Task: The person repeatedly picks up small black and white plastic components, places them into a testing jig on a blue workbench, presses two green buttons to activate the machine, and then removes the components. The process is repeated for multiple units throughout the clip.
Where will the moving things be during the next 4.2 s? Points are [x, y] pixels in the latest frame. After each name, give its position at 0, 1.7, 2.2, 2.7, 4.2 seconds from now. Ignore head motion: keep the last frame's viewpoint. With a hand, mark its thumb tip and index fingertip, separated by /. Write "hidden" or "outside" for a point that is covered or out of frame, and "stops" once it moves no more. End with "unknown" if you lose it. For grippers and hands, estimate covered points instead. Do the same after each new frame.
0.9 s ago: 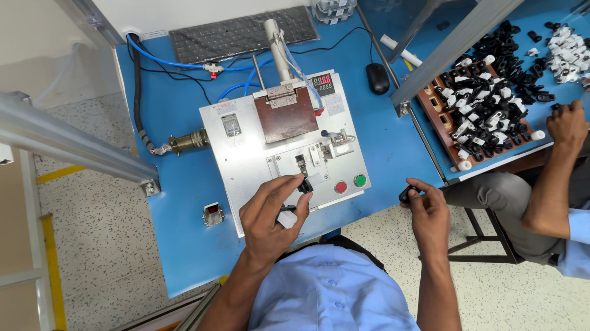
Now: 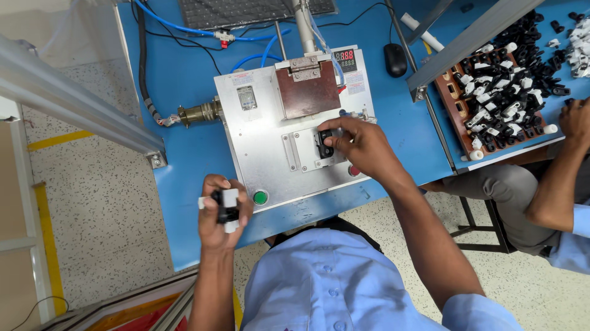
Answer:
bunch of black and white plastic components: [224, 208] hidden [219, 206] [215, 199] hidden
black plastic component with white insert: [324, 143] [305, 155] [312, 144] stops
left hand: [218, 206]/[229, 190] [243, 174]/[226, 169] [242, 201]/[223, 199] [243, 200]/[221, 195] [309, 139]/[310, 124]
right hand: [325, 145]/[329, 123] [328, 185]/[317, 178] [369, 164]/[356, 159] [366, 160]/[357, 163] [437, 103]/[428, 107]

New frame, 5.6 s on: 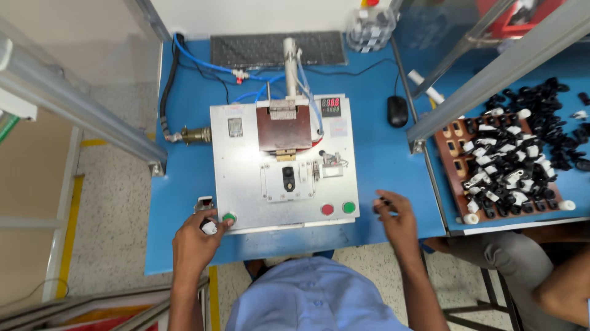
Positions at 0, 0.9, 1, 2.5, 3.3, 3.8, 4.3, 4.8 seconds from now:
bunch of black and white plastic components: [209, 226] [267, 185] [197, 183] [191, 266] outside hidden hidden hidden
black plastic component with white insert: [289, 178] [282, 171] [232, 170] hidden hidden hidden hidden hidden
black plastic component with white insert: [384, 204] [312, 178] [297, 182] [286, 180] [334, 173] [307, 189] [290, 181] [290, 181]
left hand: [231, 225]/[216, 218] [285, 171]/[273, 160] [231, 173]/[218, 163] [212, 248]/[195, 245] outside [12, 322]/[6, 330] [233, 210]/[229, 211] [221, 219]/[224, 208]
right hand: [376, 203]/[378, 194] [317, 175]/[312, 161] [302, 178]/[297, 166] [291, 179]/[307, 170] [341, 170]/[357, 168] [314, 189]/[327, 182] [346, 202]/[358, 189] [346, 207]/[339, 201]

